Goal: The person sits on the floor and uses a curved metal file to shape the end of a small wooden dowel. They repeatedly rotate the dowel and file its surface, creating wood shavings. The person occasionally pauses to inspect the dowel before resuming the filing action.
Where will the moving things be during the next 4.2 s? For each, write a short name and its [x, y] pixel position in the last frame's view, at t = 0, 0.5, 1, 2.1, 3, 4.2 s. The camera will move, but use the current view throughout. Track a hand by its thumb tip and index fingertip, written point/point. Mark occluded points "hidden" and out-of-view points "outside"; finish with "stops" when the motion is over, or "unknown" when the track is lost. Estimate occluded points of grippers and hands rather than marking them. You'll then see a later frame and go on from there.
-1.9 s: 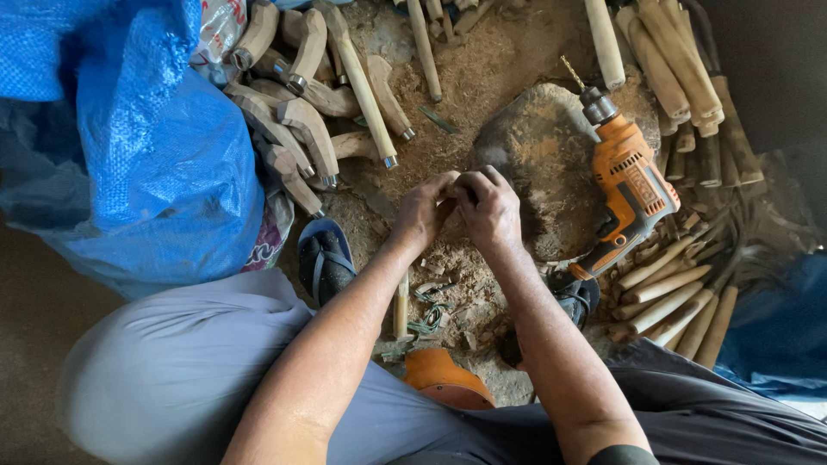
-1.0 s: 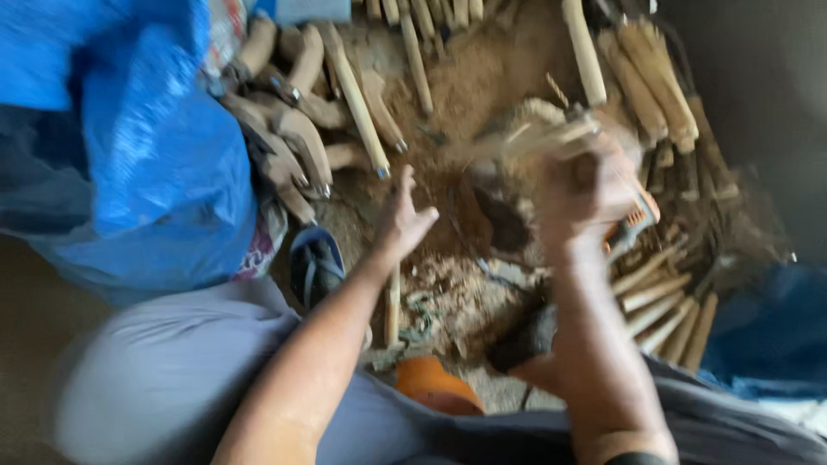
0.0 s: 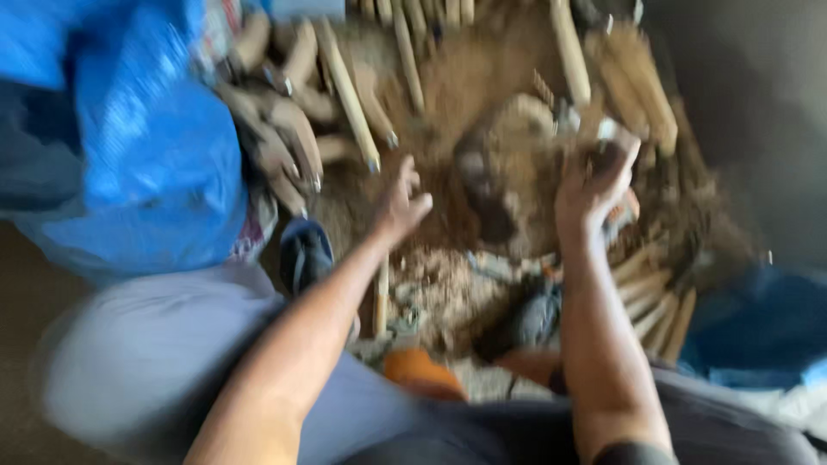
short wooden dowel handle with a drilled end: [584, 136] [548, 154] [418, 180] [424, 192] [423, 191] [417, 183]
curved metal blade (file): [494, 267] [494, 267] [494, 267] [494, 267] hidden [477, 120]
left hand: [431, 210]/[408, 170] [435, 199]/[415, 155] [425, 189]/[421, 172] [429, 199]/[428, 180] [431, 196]/[435, 182] [428, 182]/[426, 162]
right hand: [577, 157]/[617, 140] [533, 155]/[553, 143] [447, 206]/[448, 195] [445, 194]/[448, 185] [434, 199]/[430, 188] [472, 187]/[472, 186]

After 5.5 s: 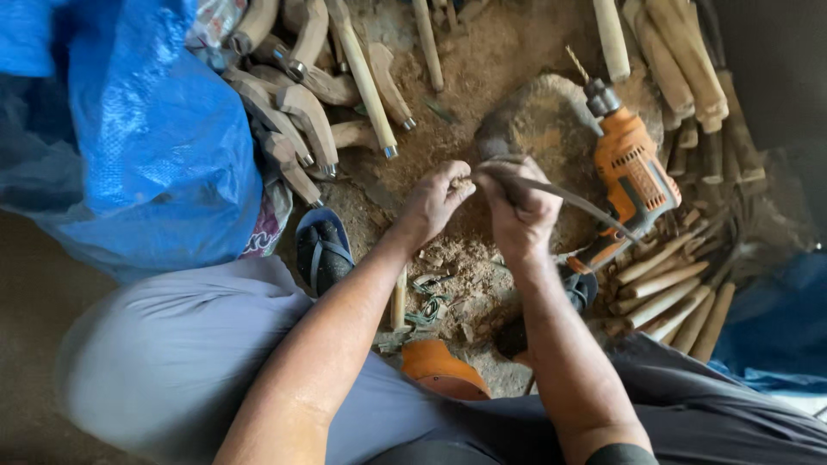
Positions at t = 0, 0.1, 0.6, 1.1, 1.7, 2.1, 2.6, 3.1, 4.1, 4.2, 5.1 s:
short wooden dowel handle with a drilled end: [459, 182] [462, 182] [456, 183] [459, 190] [438, 168] [439, 168] [441, 171] [449, 172] [432, 170] [435, 168] [446, 178]
curved metal blade (file): [563, 194] [582, 195] [558, 183] [583, 178] [482, 193] [490, 207] [503, 230] [520, 259] stops
left hand: [474, 189]/[471, 173] [472, 189]/[469, 173] [472, 189]/[472, 171] [470, 189]/[468, 176] [449, 173]/[444, 155] [449, 177]/[446, 161] [452, 180]/[450, 162] [460, 183]/[456, 168] [447, 176]/[443, 160] [449, 175]/[446, 160] [458, 189]/[455, 174]
right hand: [483, 177]/[486, 172] [484, 177]/[488, 173] [474, 175]/[475, 168] [508, 165]/[500, 162] [482, 211]/[485, 197] [435, 198]/[426, 191] [455, 211]/[454, 205] [455, 247]/[458, 243] [449, 253]/[449, 243] [450, 253]/[449, 243] [475, 237]/[481, 223]

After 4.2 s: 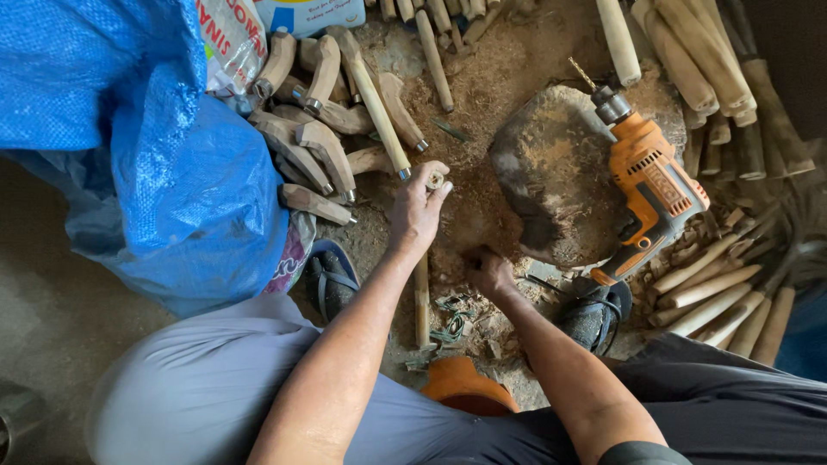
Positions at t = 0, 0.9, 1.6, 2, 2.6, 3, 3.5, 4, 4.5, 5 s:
short wooden dowel handle with a drilled end: [435, 181] [449, 189] [452, 190] [460, 195] [459, 199] [456, 204] [463, 201] [446, 193] [445, 190] [461, 197]
left hand: [450, 186]/[445, 171] [462, 198]/[458, 184] [465, 201]/[463, 182] [463, 206]/[467, 182] [464, 205]/[470, 190] [463, 204]/[471, 189] [475, 210]/[477, 182] [456, 186]/[461, 185] [460, 196]/[457, 187] [466, 207]/[470, 192]
right hand: [467, 261]/[466, 251] [488, 242]/[493, 228] [483, 207]/[485, 199] [475, 190]/[476, 180] [466, 196]/[466, 192] [473, 202]/[465, 196] [471, 198]/[475, 185] [477, 192]/[483, 177] [463, 205]/[461, 197] [481, 204]/[480, 183]

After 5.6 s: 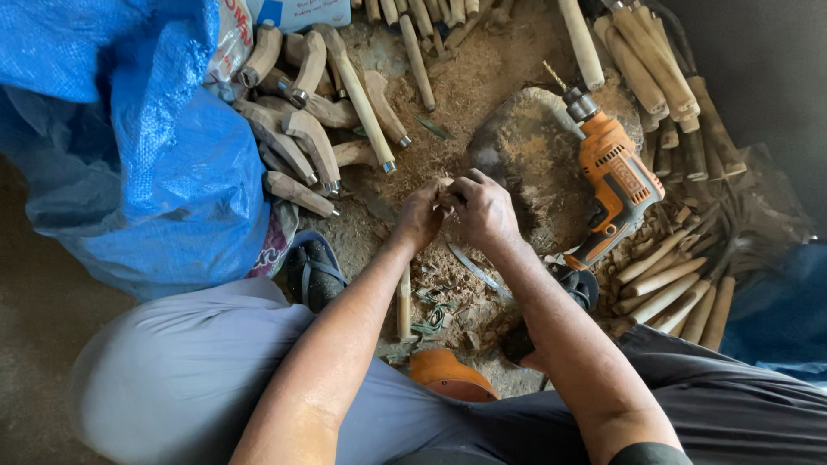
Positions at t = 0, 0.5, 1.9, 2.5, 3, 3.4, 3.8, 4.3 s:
curved metal blade (file): [474, 267] [474, 267] [526, 159] [505, 181] [534, 177] [550, 181] [557, 169] [530, 188]
left hand: [449, 199]/[454, 194] [453, 199]/[460, 187] [457, 196]/[454, 179] [458, 192]/[458, 173] [459, 194]/[461, 176] stops
right hand: [453, 197]/[456, 197] [457, 198]/[458, 193] [507, 177]/[509, 156] [470, 170]/[470, 165] [476, 163]/[473, 164] [485, 171]/[481, 170] [489, 164]/[486, 163] [472, 169]/[469, 167]

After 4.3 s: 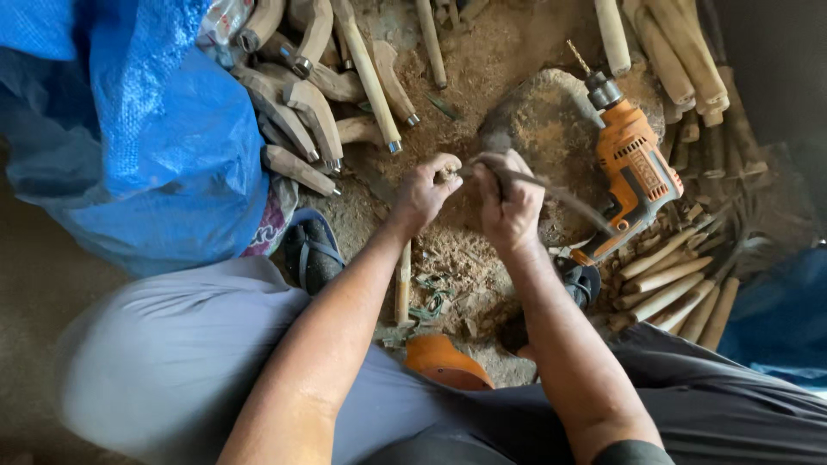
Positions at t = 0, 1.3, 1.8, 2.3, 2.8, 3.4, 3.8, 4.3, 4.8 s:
curved metal blade (file): [545, 185] [530, 180] [532, 176] [551, 161] [548, 120] [544, 136] stops
right hand: [479, 156]/[476, 153] [467, 162]/[465, 158] [475, 158]/[470, 156] [483, 157]/[477, 155] [550, 150]/[561, 144] [460, 187]/[462, 180] [445, 185]/[444, 164] [464, 187]/[466, 174] [465, 201]/[461, 199]

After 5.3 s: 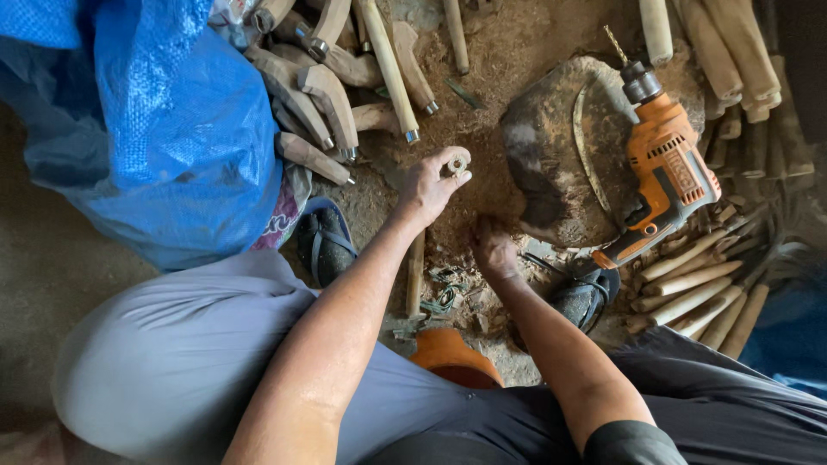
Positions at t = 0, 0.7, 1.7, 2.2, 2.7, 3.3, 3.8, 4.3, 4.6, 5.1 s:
left hand: [467, 178]/[466, 159] [465, 181]/[473, 159] [468, 180]/[473, 163] [472, 184]/[479, 156] [454, 162]/[475, 155] [462, 169]/[469, 172] [463, 163]/[472, 161] [468, 166]/[476, 160] [460, 160]/[471, 159] [459, 157]/[471, 158]
right hand: [472, 232]/[480, 216] [483, 174]/[486, 163] [468, 181]/[468, 173] [472, 172]/[473, 160] [478, 171]/[476, 165] [551, 161]/[551, 153] [473, 209]/[472, 205] [450, 203]/[441, 203] [485, 183]/[487, 175] [478, 174]/[475, 159]

